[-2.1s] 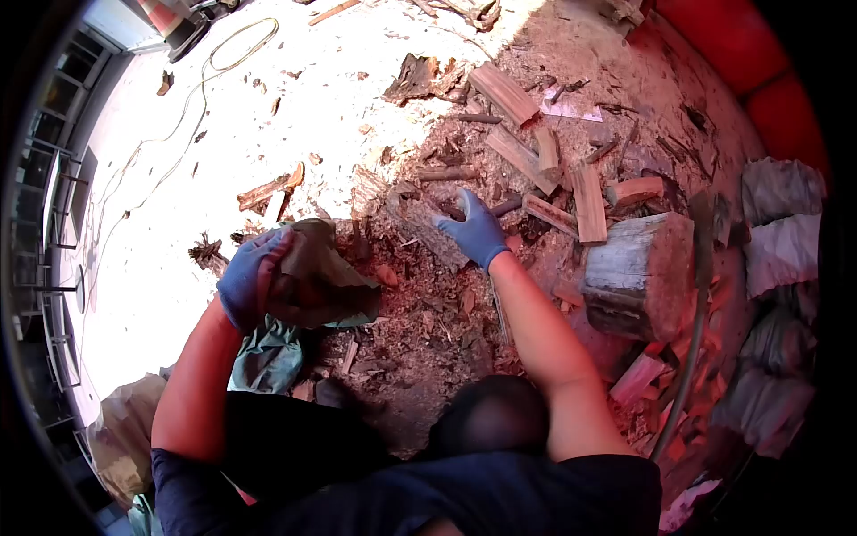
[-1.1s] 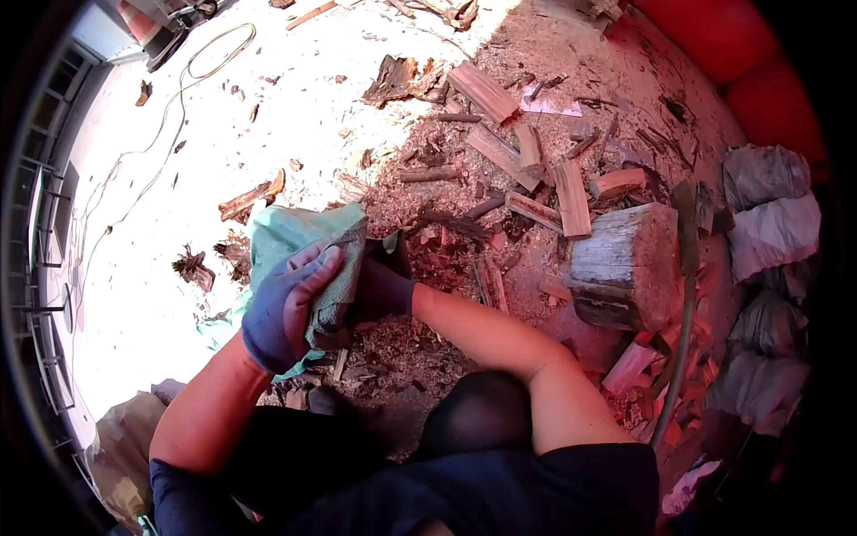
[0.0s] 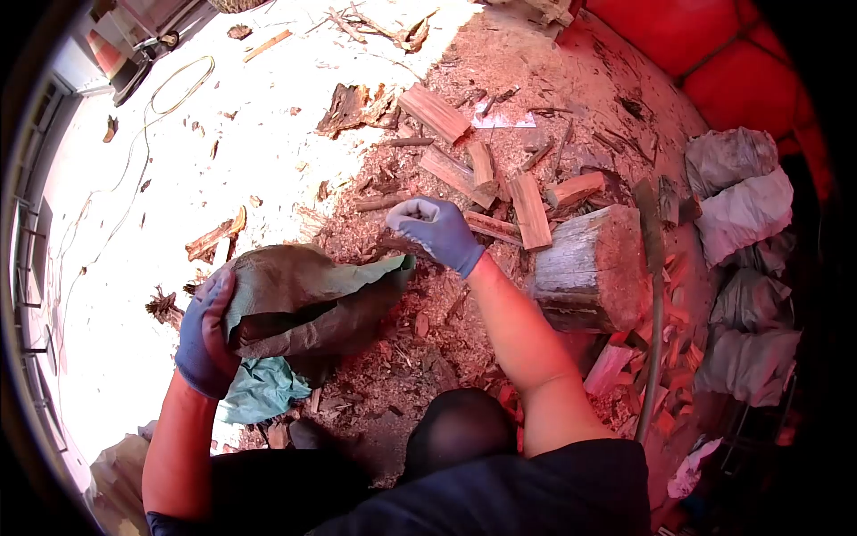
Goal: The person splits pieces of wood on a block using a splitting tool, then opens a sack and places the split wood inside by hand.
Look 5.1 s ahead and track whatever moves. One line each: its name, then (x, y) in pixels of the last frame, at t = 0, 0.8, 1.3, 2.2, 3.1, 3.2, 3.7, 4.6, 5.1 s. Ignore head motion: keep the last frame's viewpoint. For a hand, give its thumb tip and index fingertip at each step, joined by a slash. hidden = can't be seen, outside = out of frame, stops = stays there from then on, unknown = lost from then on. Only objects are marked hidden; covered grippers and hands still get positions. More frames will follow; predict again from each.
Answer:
green woven sack: (305, 311) (306, 310) (292, 305) (319, 286) (332, 288) (325, 290) (313, 280) (288, 297) (287, 282)
pair of split wood pieces: (461, 174) (477, 174) (370, 336) hidden hidden hidden hidden hidden hidden
flat split wood piece: (530, 210) (530, 210) (530, 210) (526, 204) (480, 199) (491, 214) hidden hidden hidden
narrow split wood piece: (493, 228) (493, 228) (493, 228) (493, 228) (473, 198) (470, 190) hidden hidden hidden
wide split wood slab: (434, 113) (434, 113) (434, 113) (434, 113) (434, 113) (434, 113) (434, 113) (434, 118) (442, 179)
left hand: (230, 288)/(246, 268) (283, 310)/(287, 282) (295, 249)/(323, 266) (251, 239)/(281, 231) (290, 265)/(306, 253) (281, 259)/(302, 251) (290, 273)/(306, 271) (248, 386)/(242, 355) (270, 322)/(282, 312)
right hand: (397, 229)/(404, 214) (480, 203)/(497, 182) (384, 358)/(367, 322) (518, 232)/(547, 205) (484, 227)/(503, 199) (475, 227)/(486, 208) (313, 280)/(300, 281) (436, 141)/(469, 123) (448, 218)/(459, 201)

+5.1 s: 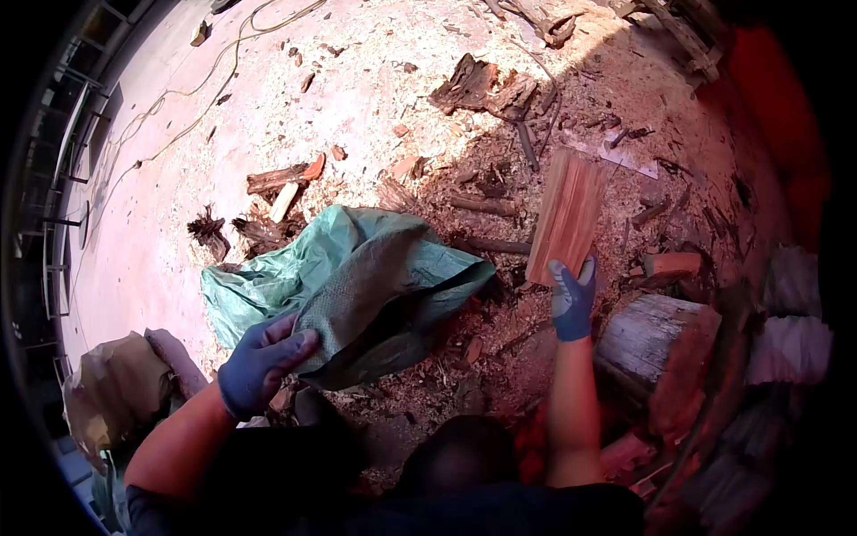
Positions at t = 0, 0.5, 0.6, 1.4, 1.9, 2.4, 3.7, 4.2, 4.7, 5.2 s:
green woven sack: (351, 292) (372, 308) (364, 309) (369, 322) (351, 319) (385, 311) (460, 324) (442, 324) (399, 315) (333, 315)
bunch of brown sticks: (483, 205) (483, 205) (483, 205) (504, 232) (495, 157) (561, 303) hidden hidden hidden hidden
orange split wood wedge: (672, 264) (672, 264) (672, 264) (672, 264) (672, 264) (672, 264) (629, 256) (601, 253) (468, 331) (437, 358)
left hand: (315, 339)/(334, 322) (387, 385)/(407, 356) (320, 355)/(340, 342) (295, 380)/(310, 356) (309, 412)/(312, 370) (343, 341)/(352, 308) (404, 331)/(411, 314) (387, 316)/(404, 315) (395, 327)/(410, 306) (383, 399)/(397, 363)
right hand: (554, 264)/(569, 245) (392, 375)/(380, 354) (455, 318)/(444, 306) (516, 255)/(527, 228) (500, 178)/(516, 160) (528, 318)/(537, 277) (601, 290)/(628, 267) (585, 286)/(619, 273) (506, 370)/(504, 316) (387, 339)/(362, 318)

